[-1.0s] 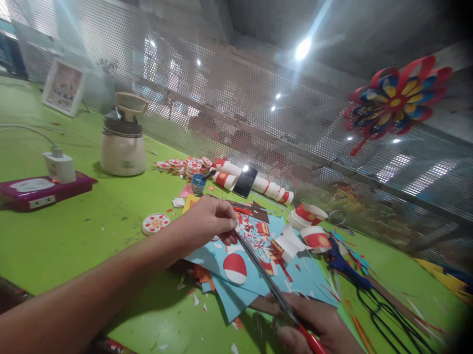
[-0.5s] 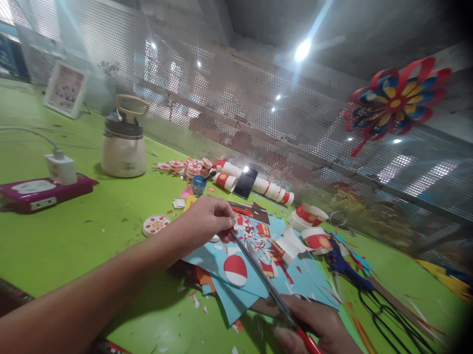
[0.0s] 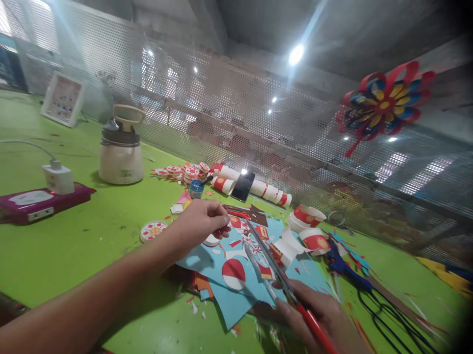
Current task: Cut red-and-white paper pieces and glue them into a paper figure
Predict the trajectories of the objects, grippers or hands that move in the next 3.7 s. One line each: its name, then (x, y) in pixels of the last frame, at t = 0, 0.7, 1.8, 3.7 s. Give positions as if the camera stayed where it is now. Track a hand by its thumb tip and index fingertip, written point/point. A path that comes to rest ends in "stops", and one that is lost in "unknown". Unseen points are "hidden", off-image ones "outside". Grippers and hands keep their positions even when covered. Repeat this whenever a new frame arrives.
red-handled scissors: (287, 289) (291, 286) (289, 285) (307, 286)
small white paper disc: (225, 226) (218, 241) (216, 238) (221, 235)
left hand: (231, 219)/(229, 224) (221, 234)/(220, 241) (206, 231)/(207, 241) (260, 274)/(267, 276)
right hand: (279, 302)/(270, 293) (283, 282)/(276, 273) (283, 281)/(274, 269) (289, 282)/(288, 288)

